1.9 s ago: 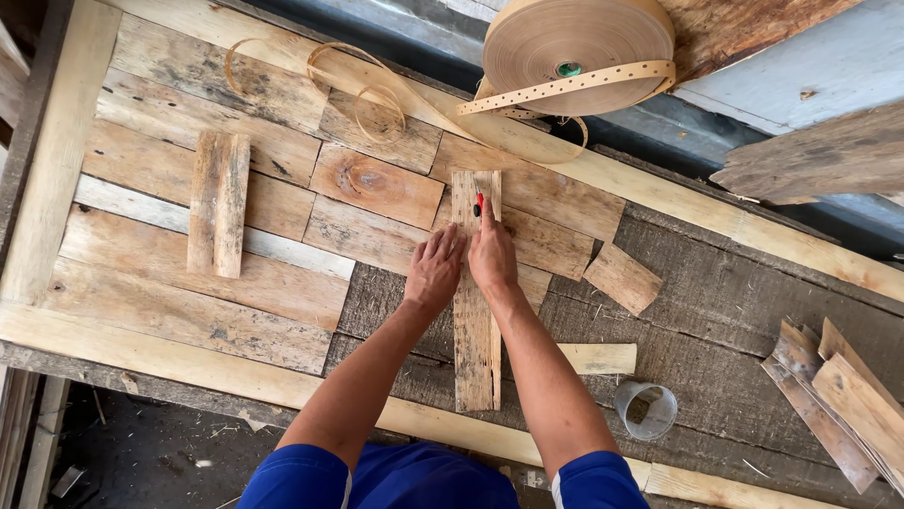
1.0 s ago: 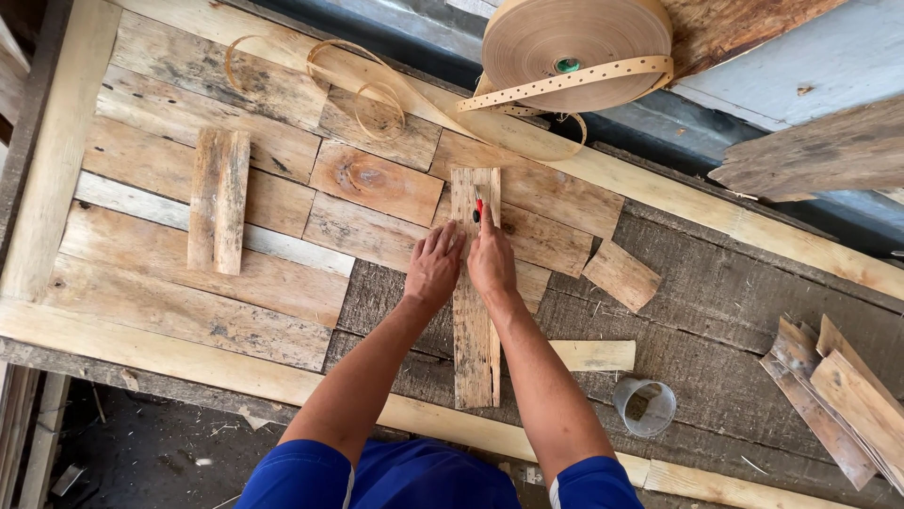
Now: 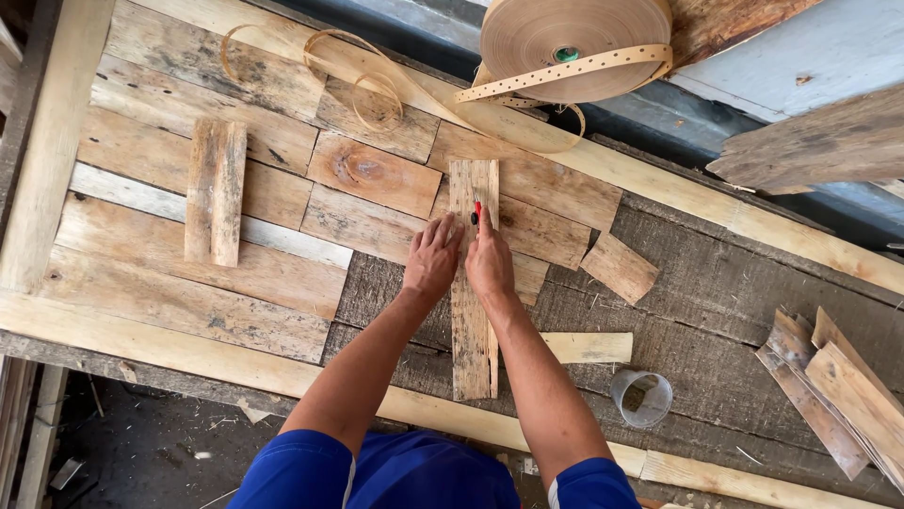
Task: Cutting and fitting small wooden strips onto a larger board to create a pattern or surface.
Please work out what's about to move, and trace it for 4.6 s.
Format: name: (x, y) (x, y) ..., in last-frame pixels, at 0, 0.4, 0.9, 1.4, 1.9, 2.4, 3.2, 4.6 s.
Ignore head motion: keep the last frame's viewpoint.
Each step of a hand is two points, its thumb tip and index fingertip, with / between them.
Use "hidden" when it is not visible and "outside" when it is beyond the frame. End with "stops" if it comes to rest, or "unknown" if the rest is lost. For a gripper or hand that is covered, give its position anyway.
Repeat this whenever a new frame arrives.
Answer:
red utility knife: (477, 215) (477, 218) (477, 224) (475, 230) (474, 238) (476, 247) (475, 267) (476, 280)
left hand: (456, 254)/(461, 224) (449, 258)/(461, 224) (455, 254)/(460, 224) (451, 254)/(460, 222) (456, 250)/(459, 223) (456, 251)/(458, 221) (455, 250)/(457, 221) (443, 296)/(461, 264)
right hand: (477, 242)/(488, 206) (477, 243)/(489, 208) (476, 251)/(489, 216) (476, 255)/(489, 220) (475, 264)/(488, 227) (476, 272)/(488, 236) (474, 292)/(487, 258) (478, 306)/(488, 272)

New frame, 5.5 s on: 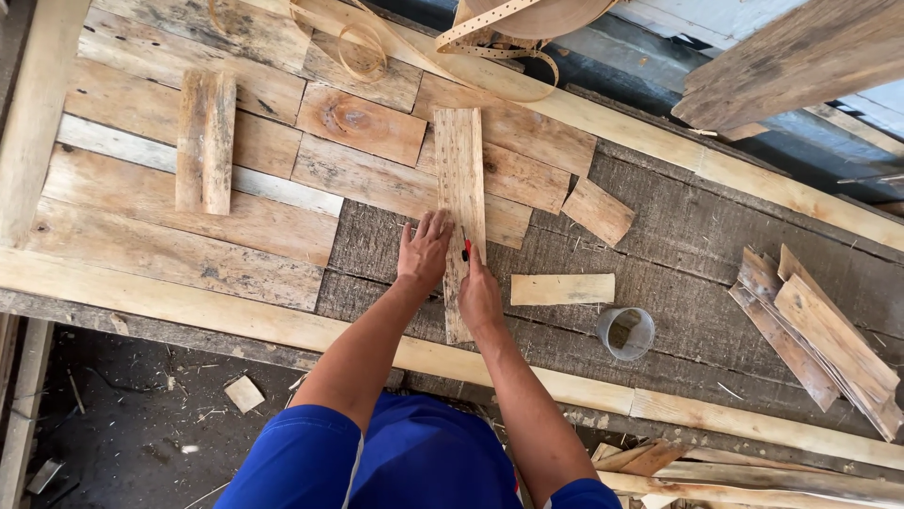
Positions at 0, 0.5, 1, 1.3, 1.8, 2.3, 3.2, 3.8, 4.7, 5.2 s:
red utility knife: (466, 252) (466, 273) (475, 292) (481, 300) (481, 282) (479, 277) (476, 301) (481, 321) (482, 329) (486, 351)
long speckled wood strip: (456, 225) (457, 225) (460, 224) (461, 222) (458, 207) (457, 201) (456, 200) (458, 203) (456, 196) (455, 194)
left hand: (432, 250)/(452, 218) (429, 249)/(450, 217) (427, 252)/(452, 217) (434, 262)/(439, 232) (432, 271)/(452, 238) (433, 269)/(449, 236) (438, 268)/(450, 237) (428, 270)/(451, 236) (439, 286)/(462, 251) (436, 283)/(462, 250)
right hand: (468, 277)/(478, 244) (469, 296)/(480, 262) (470, 308)/(482, 274) (471, 306)/(481, 274) (468, 284)/(478, 253) (467, 289)/(477, 255) (466, 312)/(479, 278) (469, 328)/(480, 295) (466, 337)/(480, 304) (472, 359)/(483, 325)

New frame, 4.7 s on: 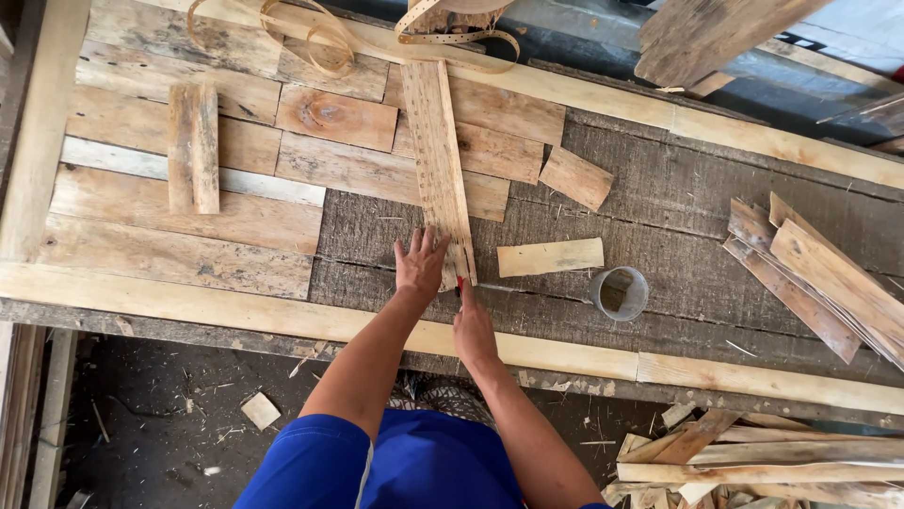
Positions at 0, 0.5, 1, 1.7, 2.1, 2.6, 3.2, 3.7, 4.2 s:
red utility knife: (460, 286) (467, 308) (497, 279) (522, 225) (517, 229) (517, 229) (517, 229) (517, 229) hidden
long speckled wood strip: (435, 177) (434, 174) (436, 175) (434, 177) (433, 183) (437, 188) (445, 209) (447, 216) (441, 233)
narrow plain wood strip: hidden hidden hidden hidden hidden (462, 186) (471, 196) (471, 211) (468, 233)
left hand: (428, 266)/(447, 230) (424, 264)/(447, 229) (431, 260)/(444, 227) (432, 248)/(435, 232) (434, 230)/(436, 220) (432, 192)/(418, 188) (439, 191)/(440, 204) (427, 155)/(432, 165) (437, 160)/(441, 174)
right hand: (459, 313)/(470, 279) (467, 335)/(475, 300) (491, 290)/(496, 288) (496, 238)/(507, 222) (452, 189)/(470, 174) (454, 194)/(453, 195) (467, 205)/(465, 197) (455, 175)/(449, 179) (445, 153)/(441, 158)

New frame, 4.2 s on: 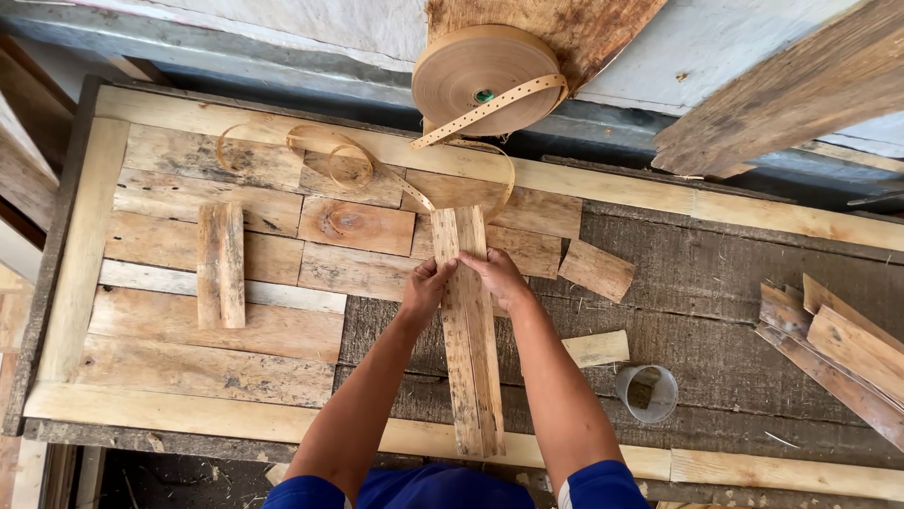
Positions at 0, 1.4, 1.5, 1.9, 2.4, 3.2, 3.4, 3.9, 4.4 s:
red utility knife: hidden (527, 336) (530, 345) (519, 342) (453, 261) (449, 250) stops
long speckled wood strip: (459, 332) (444, 348) (442, 351) (446, 353) (443, 344) (444, 329) (448, 333) (474, 335) (479, 321)
narrow plain wood strip: (486, 331) (536, 289) (536, 289) (536, 289) (536, 289) (536, 289) (535, 283) (542, 277) (562, 243)
left hand: (452, 262)/(457, 273) (392, 300)/(401, 299) (391, 304)/(399, 302) (394, 307)/(401, 305) (388, 303)/(395, 305) (387, 299)/(393, 301) (393, 301)/(398, 305) (423, 298)/(427, 302) (428, 280)/(431, 282)
right hand: (461, 254)/(457, 254) (523, 334)/(530, 322) (521, 346)/(537, 331) (515, 346)/(524, 334) (461, 273)/(460, 243) (452, 290)/(459, 274) (515, 302)/(529, 282) (558, 288)/(563, 283) (566, 247)/(564, 244)

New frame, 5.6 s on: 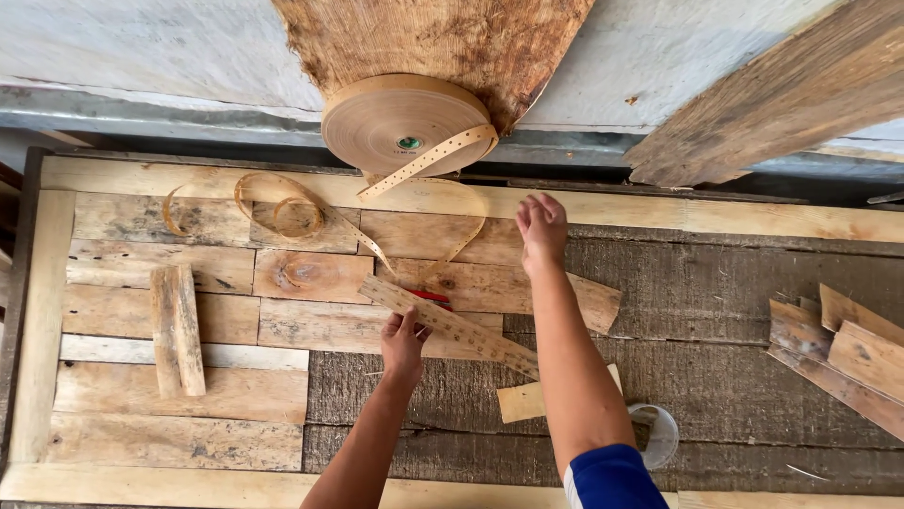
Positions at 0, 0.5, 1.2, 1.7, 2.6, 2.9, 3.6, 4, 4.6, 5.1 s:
long speckled wood strip: (451, 328) (465, 346) (443, 357) (439, 357) (441, 358) (447, 360) (444, 358) stops
left hand: (412, 309)/(418, 311) (397, 326)/(402, 325) (367, 364)/(362, 371) (378, 387)/(363, 357) (382, 391)/(366, 353) stops
right hand: (530, 200)/(537, 194) (447, 354)/(453, 318) (434, 373)/(430, 343) (432, 372)/(428, 341) (433, 371)/(431, 350) (447, 364)/(439, 351) (431, 374)/(425, 344) stops

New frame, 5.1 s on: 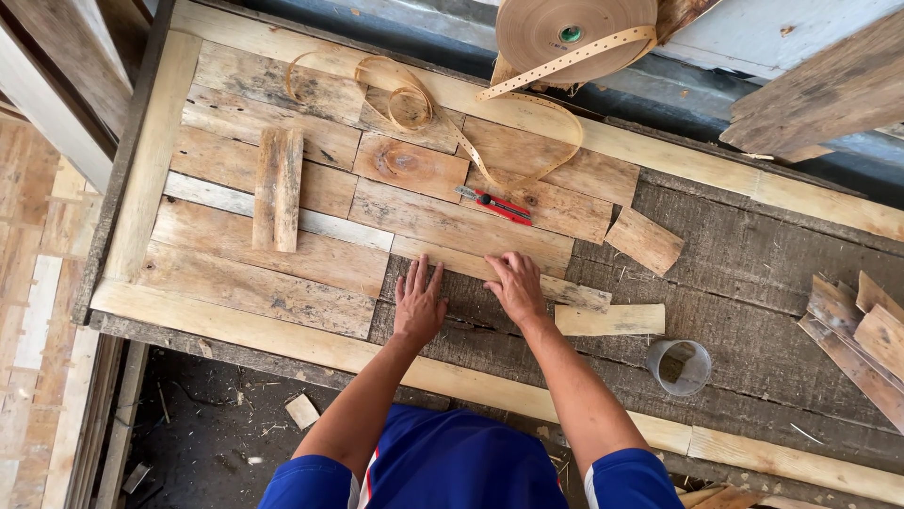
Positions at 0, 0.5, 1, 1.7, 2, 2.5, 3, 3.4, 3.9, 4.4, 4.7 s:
right hand: (484, 288)/(487, 256) (484, 288)/(488, 256) (486, 284)/(488, 257) (486, 283)/(489, 257) (486, 282)/(489, 257) (493, 280)/(490, 260) (494, 285)/(493, 266) (501, 295)/(503, 274) (493, 311)/(499, 281) stops

